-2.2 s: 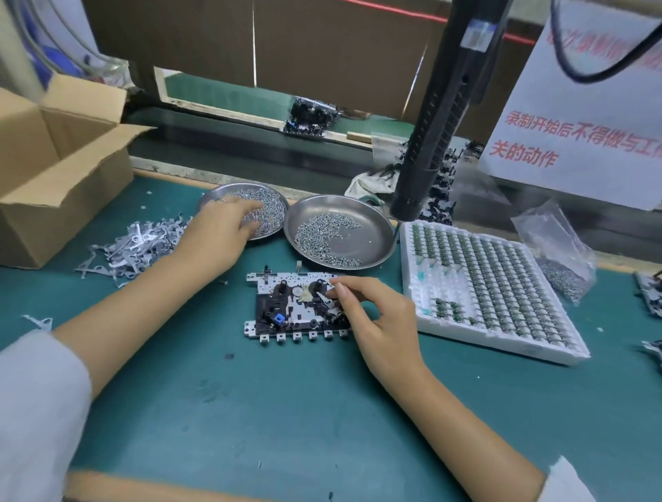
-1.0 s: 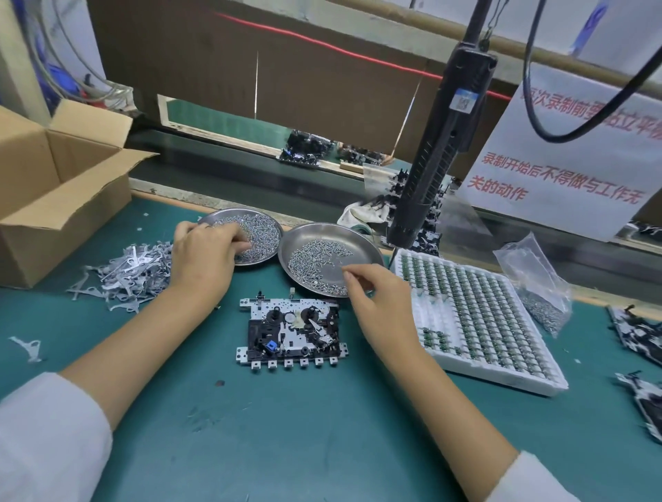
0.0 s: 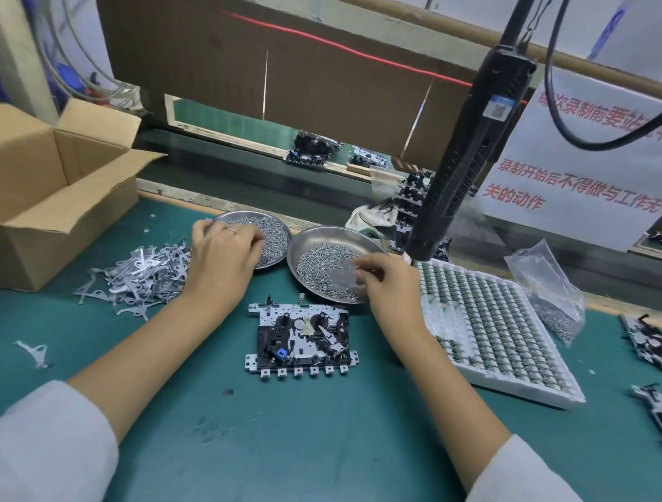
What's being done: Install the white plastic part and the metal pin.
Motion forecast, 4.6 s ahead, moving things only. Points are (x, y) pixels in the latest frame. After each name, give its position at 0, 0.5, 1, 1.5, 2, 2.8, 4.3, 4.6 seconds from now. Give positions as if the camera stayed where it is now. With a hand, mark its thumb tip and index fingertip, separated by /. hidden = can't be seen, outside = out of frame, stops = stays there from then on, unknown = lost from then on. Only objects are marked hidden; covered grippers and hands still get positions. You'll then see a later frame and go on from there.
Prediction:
left hand: (259, 237)/(256, 236) (320, 292)/(323, 288) (320, 294)/(323, 289) (337, 301)/(332, 283) (347, 304)/(342, 284) (352, 306)/(346, 287) (331, 293)/(334, 284) (331, 290)/(330, 281)
right hand: (361, 272)/(351, 262) (366, 278)/(360, 271) (362, 285)/(349, 277) (343, 291)/(346, 266) (344, 304)/(344, 283) (347, 308)/(349, 286) (460, 330)/(445, 322) (458, 338)/(431, 312)

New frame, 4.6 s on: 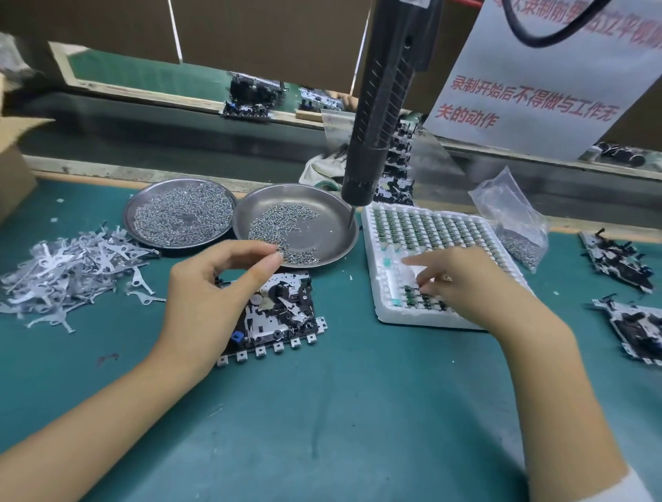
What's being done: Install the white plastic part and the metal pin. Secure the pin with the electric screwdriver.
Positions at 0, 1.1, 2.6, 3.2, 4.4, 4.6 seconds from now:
black electric screwdriver: (387, 81) (387, 81) (387, 81) (387, 81) (404, 58) (371, 90)
small green and silver component: hidden (310, 281) (267, 320) (259, 326) stops
left hand: (279, 258)/(276, 247) (311, 289)/(313, 275) (244, 288)/(254, 270) (262, 331)/(271, 304) (270, 341)/(278, 322) (268, 342)/(276, 321)
right hand: (427, 284)/(398, 261) (316, 287)/(310, 268) (272, 326)/(265, 315) (270, 334)/(259, 328) (350, 91)/(423, 51) (300, 129)/(325, 123)

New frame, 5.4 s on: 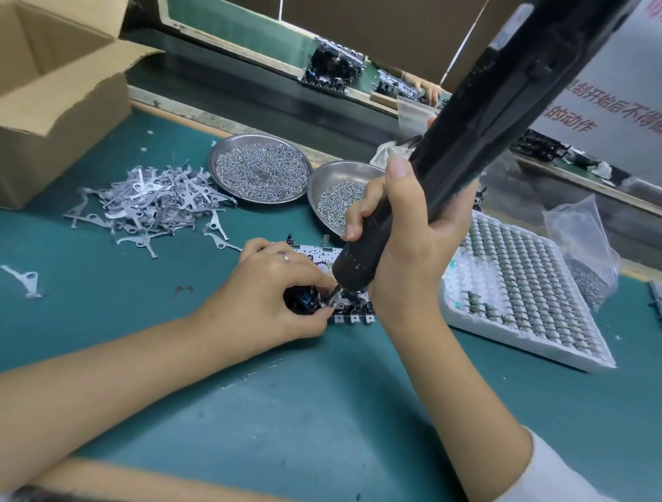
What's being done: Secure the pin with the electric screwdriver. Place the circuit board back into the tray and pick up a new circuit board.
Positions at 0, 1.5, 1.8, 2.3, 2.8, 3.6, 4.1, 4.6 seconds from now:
black and silver mechanism board: (324, 285) (324, 285) (311, 287) (413, 367) outside outside outside hidden
black and silver mechanism board: hidden hidden hidden hidden (502, 207) (464, 189) (461, 172) (345, 229)
black electric screwdriver: (476, 119) (481, 130) (546, 79) stops
left hand: (333, 313)/(336, 296) (339, 312)/(347, 287) (294, 200)/(305, 194) (290, 216)/(300, 212) (303, 230)/(308, 225) (437, 181)/(453, 167) (435, 162)/(442, 151) (236, 265)/(307, 227)
right hand: (384, 163)/(408, 165) (398, 168)/(418, 162) (315, 277)/(325, 239) (379, 442)/(376, 415) (525, 417)/(505, 383) (392, 270)/(404, 217) (394, 270)/(403, 218) (424, 260)/(434, 221)

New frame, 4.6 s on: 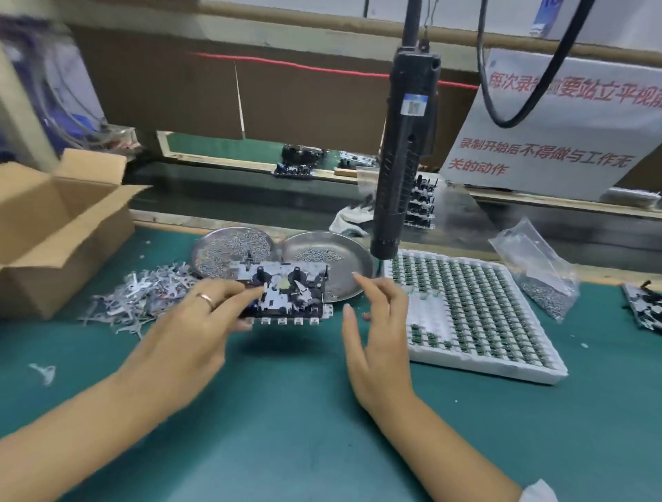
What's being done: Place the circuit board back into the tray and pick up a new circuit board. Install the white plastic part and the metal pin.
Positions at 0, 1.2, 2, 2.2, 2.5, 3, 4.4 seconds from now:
black and silver mechanism board: (283, 291) (283, 336) stops
left hand: (199, 336)/(253, 295) (270, 314)/(268, 300) (278, 335)/(275, 321) (276, 336)/(273, 326) (276, 341)/(273, 332) (291, 344)/(294, 327) (237, 256)/(239, 254)
right hand: (345, 305)/(351, 271) (285, 336)/(279, 323) (294, 340)/(288, 332) (294, 343)/(288, 336) (288, 357)/(286, 345) (304, 347)/(295, 340) (327, 305)/(316, 295)

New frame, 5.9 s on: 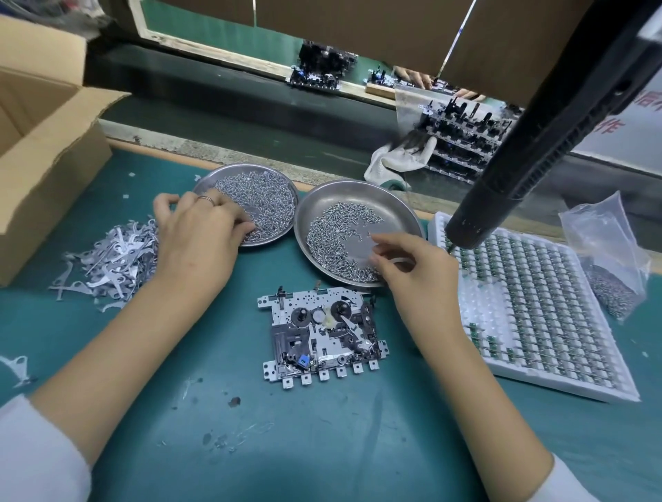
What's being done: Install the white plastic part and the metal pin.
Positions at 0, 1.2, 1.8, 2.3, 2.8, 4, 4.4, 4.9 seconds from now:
small green and silver component: hidden hidden hidden hidden hidden hidden (473, 271) (370, 290)
left hand: (249, 215)/(240, 217) (253, 213)/(256, 208) (270, 218)/(269, 222) (268, 210)/(268, 214) (361, 299)/(357, 268) (348, 290)/(353, 275) (343, 290)/(348, 275) (353, 305)/(367, 286)
right hand: (375, 257)/(368, 233) (369, 294)/(376, 283) (373, 293)/(377, 282) (372, 292)/(377, 279) (375, 296)/(377, 276) (495, 276)/(481, 258) (496, 275)/(472, 266) (381, 299)/(380, 290)

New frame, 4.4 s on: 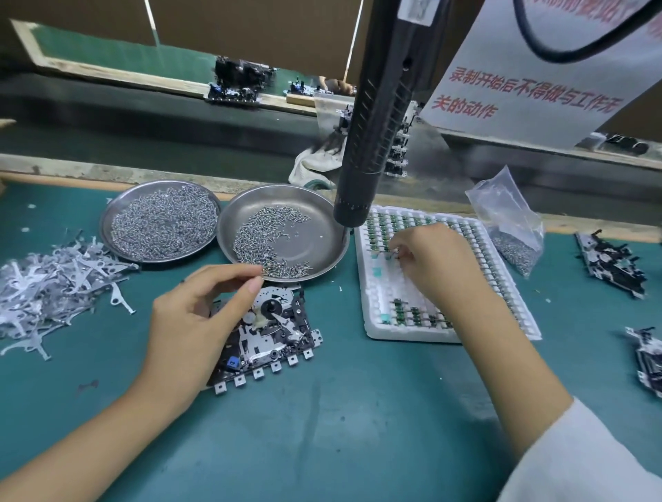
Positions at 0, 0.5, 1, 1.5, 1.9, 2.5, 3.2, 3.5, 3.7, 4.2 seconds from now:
small green and silver component: (394, 252) (289, 281) (281, 284) (282, 289) (277, 294) (253, 347) (259, 344) (258, 344) (262, 343) (263, 348)
left hand: (262, 285)/(263, 270) (271, 297)/(281, 276) (273, 294)/(278, 278) (278, 294)/(282, 281) (276, 298)/(276, 267) (222, 310)/(240, 300) (253, 357)/(262, 322) (258, 362)/(261, 320) (258, 363)/(265, 324) (261, 363)/(268, 343)
right hand: (413, 252)/(393, 248) (301, 288)/(296, 279) (287, 294)/(284, 275) (287, 294)/(281, 278) (285, 303)/(276, 287) (262, 356)/(253, 349) (266, 357)/(255, 352) (265, 355)/(256, 346) (271, 355)/(257, 348) (346, 155)/(427, 100)

